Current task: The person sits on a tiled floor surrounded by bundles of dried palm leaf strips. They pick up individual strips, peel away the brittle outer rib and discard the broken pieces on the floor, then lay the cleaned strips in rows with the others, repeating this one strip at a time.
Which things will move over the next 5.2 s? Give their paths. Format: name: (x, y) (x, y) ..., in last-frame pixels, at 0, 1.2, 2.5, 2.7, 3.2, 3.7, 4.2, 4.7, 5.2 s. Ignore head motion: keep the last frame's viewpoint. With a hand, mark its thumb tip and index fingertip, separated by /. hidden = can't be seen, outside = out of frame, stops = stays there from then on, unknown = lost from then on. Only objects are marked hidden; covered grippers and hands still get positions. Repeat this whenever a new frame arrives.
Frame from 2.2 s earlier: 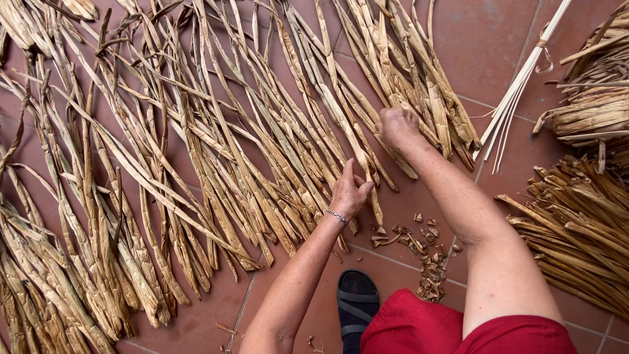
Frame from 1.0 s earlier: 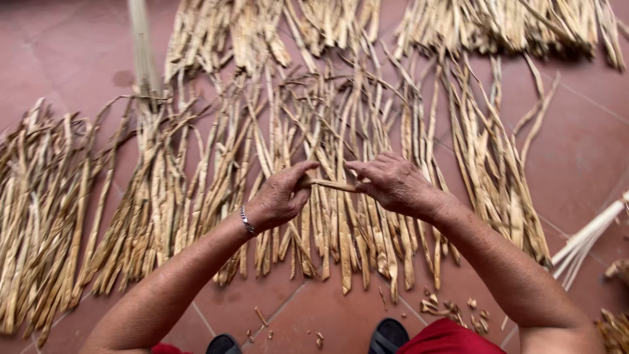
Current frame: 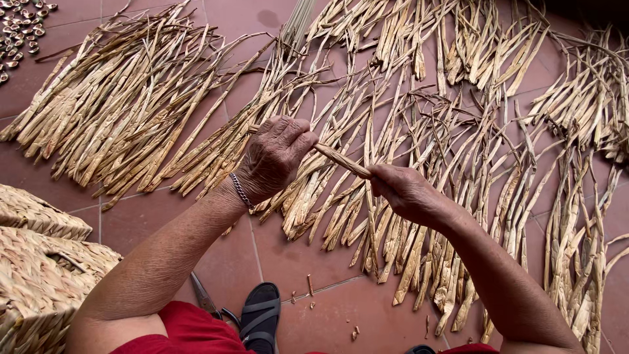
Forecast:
dried tan palm leaf strip: (352, 166) (366, 189) (376, 185) (377, 186) (376, 196) (380, 197) (381, 178) stops
left hand: (303, 145)/(312, 137) (336, 192)/(335, 199) (351, 189)/(350, 181) (351, 195)/(356, 189) (366, 214)/(379, 185) (378, 209)/(383, 193) (367, 186)/(375, 180) (351, 180)/(357, 164) (350, 169)/(359, 161)
right hand: (373, 182)/(369, 184) (378, 186)/(376, 187) (382, 189)/(384, 188) (385, 189)/(386, 186) (381, 194)/(384, 190) (379, 195)/(387, 194) (392, 178)/(393, 174) (410, 181)/(401, 161) (393, 186)/(396, 191)

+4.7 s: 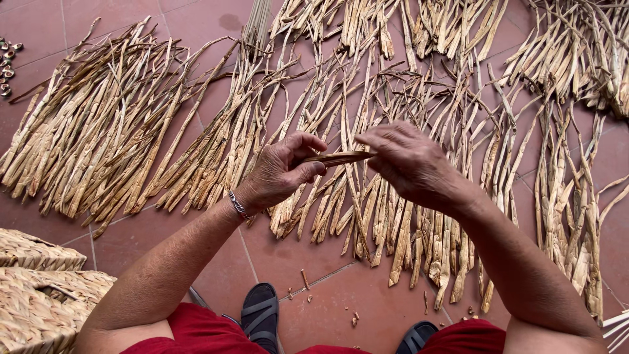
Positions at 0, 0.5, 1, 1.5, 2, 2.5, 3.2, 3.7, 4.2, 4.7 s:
dried tan palm leaf strip: (349, 157) (346, 158) (346, 159) (359, 150) (366, 150) (368, 153) (378, 132) (431, 147) (373, 159) (494, 179)
left hand: (318, 166)/(323, 149) (312, 155)/(319, 145) (317, 162)/(322, 151) (332, 154)/(331, 145) (354, 165)/(357, 140) (366, 164)/(362, 147) (329, 142)/(334, 135) (335, 185)/(342, 190) (340, 211)/(346, 214) (416, 250)/(416, 255)
right hand: (373, 157)/(362, 139) (362, 165)/(367, 170) (359, 166)/(360, 159) (374, 154)/(372, 155) (376, 154)/(374, 148) (368, 153)/(367, 145) (408, 137)/(402, 124) (383, 160)/(381, 153) (379, 144)/(364, 154) (513, 154)/(500, 155)

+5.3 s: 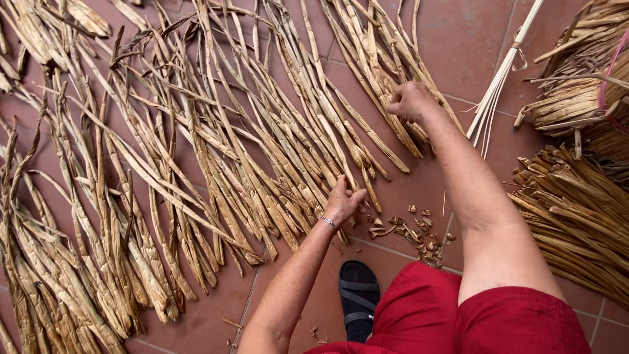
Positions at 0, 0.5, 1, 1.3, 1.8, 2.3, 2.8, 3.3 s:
dried tan palm leaf strip: hidden hidden hidden (365, 80) (351, 88) (343, 96) (330, 120) (311, 121)
left hand: (363, 190)/(347, 177) (356, 196)/(348, 180) (347, 201)/(344, 185) (347, 213)/(344, 188) (340, 176)/(333, 167) (288, 181)/(295, 169) (202, 187)/(195, 178) (200, 209)/(197, 204)
right hand: (383, 106)/(391, 105) (384, 118)/(391, 112) (386, 111)/(398, 105) (378, 121)/(373, 130) (357, 137)/(363, 132) (317, 136)/(312, 127) (270, 167)/(265, 166) (252, 155)/(268, 157)

